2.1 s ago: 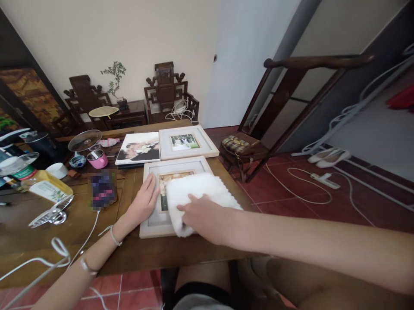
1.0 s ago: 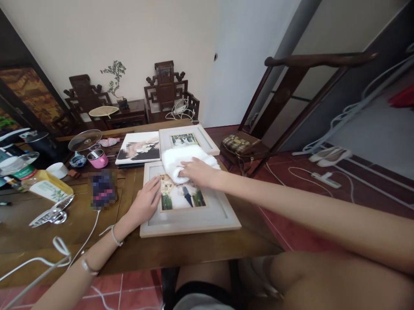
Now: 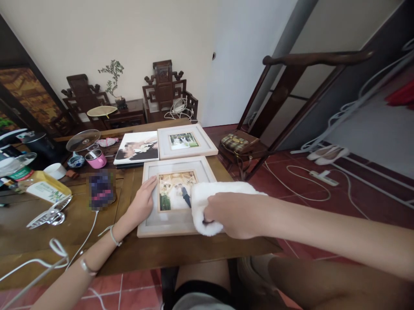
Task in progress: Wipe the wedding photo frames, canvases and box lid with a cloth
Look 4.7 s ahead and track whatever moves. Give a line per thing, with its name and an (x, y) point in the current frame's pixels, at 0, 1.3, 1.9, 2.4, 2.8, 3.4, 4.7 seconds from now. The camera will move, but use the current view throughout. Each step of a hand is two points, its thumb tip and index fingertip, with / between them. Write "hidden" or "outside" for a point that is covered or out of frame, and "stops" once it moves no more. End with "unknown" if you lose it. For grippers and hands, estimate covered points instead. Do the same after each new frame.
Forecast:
white fluffy cloth: (220, 200) (218, 201) (200, 163) (210, 193) (208, 194) (197, 166) (189, 175)
right hand: (230, 221)/(218, 230) (225, 225)/(216, 229) (200, 179)/(186, 175) (213, 221)/(204, 222) (209, 219)/(196, 218) (198, 186)/(184, 182) (185, 196)/(174, 193)

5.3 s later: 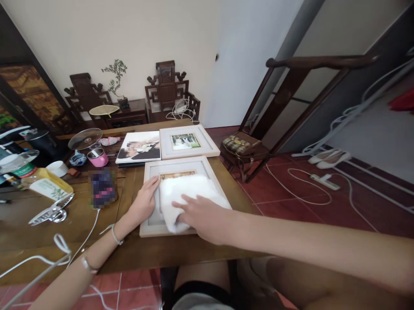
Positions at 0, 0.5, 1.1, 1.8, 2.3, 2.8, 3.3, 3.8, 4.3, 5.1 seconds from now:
white fluffy cloth: (191, 197) (180, 161) (187, 207) (185, 184) (183, 179) (189, 204) (184, 175) (188, 170) (211, 171) (201, 168)
left hand: (152, 193)/(162, 179) (151, 193)/(162, 180) (152, 192)/(162, 179) (156, 190)/(162, 176) (160, 186)/(158, 173) (160, 186)/(160, 174) (159, 187)/(163, 178) (164, 189)/(167, 183) (161, 190)/(164, 181) (160, 190)/(164, 182)
right hand: (198, 224)/(179, 222) (179, 180)/(170, 178) (199, 243)/(176, 234) (189, 207)/(173, 205) (176, 201)/(170, 198) (200, 231)/(183, 232) (188, 195)/(173, 192) (189, 187)/(179, 186) (214, 188)/(202, 192) (199, 186)/(189, 185)

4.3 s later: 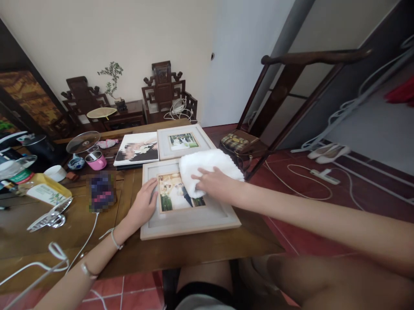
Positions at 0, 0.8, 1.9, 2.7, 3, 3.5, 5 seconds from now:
white fluffy cloth: (207, 170) (197, 167) (212, 188) (197, 171) (204, 184) (201, 185) (189, 183)
right hand: (211, 187)/(199, 191) (195, 185)/(186, 185) (222, 216)/(201, 213) (199, 189)/(186, 189) (213, 214)/(193, 208) (207, 211)/(189, 208) (194, 207)/(178, 203)

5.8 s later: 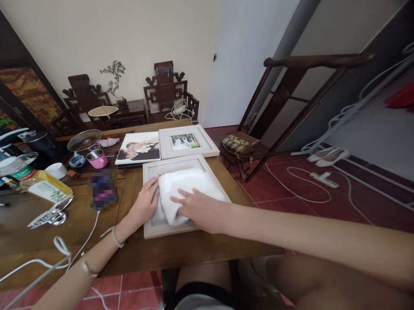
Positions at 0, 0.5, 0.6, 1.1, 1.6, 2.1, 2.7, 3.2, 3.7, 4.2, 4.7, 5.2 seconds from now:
white fluffy cloth: (188, 193) (191, 195) (189, 181) (177, 181) (224, 193) (186, 131) (193, 161) (228, 194) (205, 175) (199, 161) (211, 210) (211, 139)
left hand: (158, 191)/(163, 181) (160, 191)/(163, 181) (159, 191)/(163, 181) (158, 187)/(155, 170) (161, 189)/(158, 175) (162, 193)/(163, 182) (160, 194)/(161, 182) (167, 192)/(167, 180) stops
right hand: (195, 217)/(179, 215) (198, 216)/(180, 215) (192, 199)/(175, 198) (173, 204)/(166, 203) (227, 221)/(215, 221) (194, 154)/(180, 152) (199, 172)/(191, 177) (237, 213)/(226, 222) (202, 193)/(189, 190) (203, 175)/(188, 175) (225, 230)/(209, 243) (208, 158)/(196, 159)

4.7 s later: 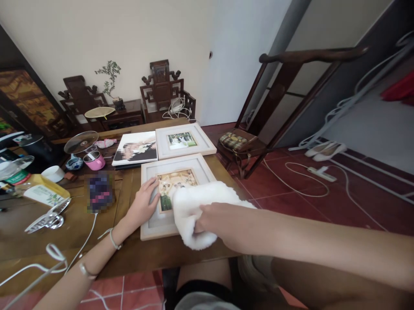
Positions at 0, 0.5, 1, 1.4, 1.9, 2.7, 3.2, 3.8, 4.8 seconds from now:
white fluffy cloth: (204, 209) (203, 136) (203, 180) (212, 201) (200, 158) (213, 201) (185, 210) (223, 196) (214, 177)
right hand: (217, 230)/(202, 244) (201, 156)/(190, 157) (209, 196)/(195, 203) (228, 221)/(209, 231) (204, 173)/(187, 170) (226, 225)/(210, 232) (174, 242)/(167, 239) (230, 221)/(218, 224) (216, 192)/(210, 199)

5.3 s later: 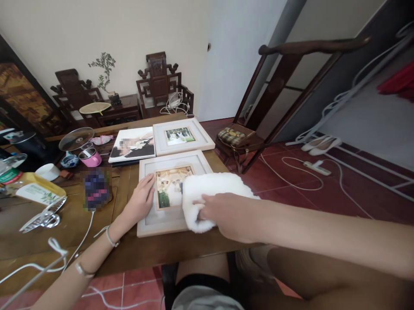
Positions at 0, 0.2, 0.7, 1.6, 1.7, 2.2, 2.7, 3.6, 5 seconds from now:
white fluffy cloth: (214, 196) (205, 178) (193, 168) (181, 174) (180, 167) (180, 199) (190, 164) (180, 201) (198, 154)
left hand: (154, 188)/(158, 177) (153, 189)/(157, 177) (154, 188)/(158, 177) (151, 190)/(156, 179) (150, 190)/(155, 179) (149, 190)/(154, 178) (149, 190)/(153, 179) (151, 185)/(150, 171) (152, 190)/(156, 180)
right hand: (222, 219)/(211, 227) (205, 201)/(191, 199) (191, 188)/(178, 185) (184, 198)/(166, 194) (182, 188)/(164, 184) (190, 223)/(171, 231) (196, 185)/(176, 182) (180, 239)/(169, 233) (204, 168)/(192, 172)

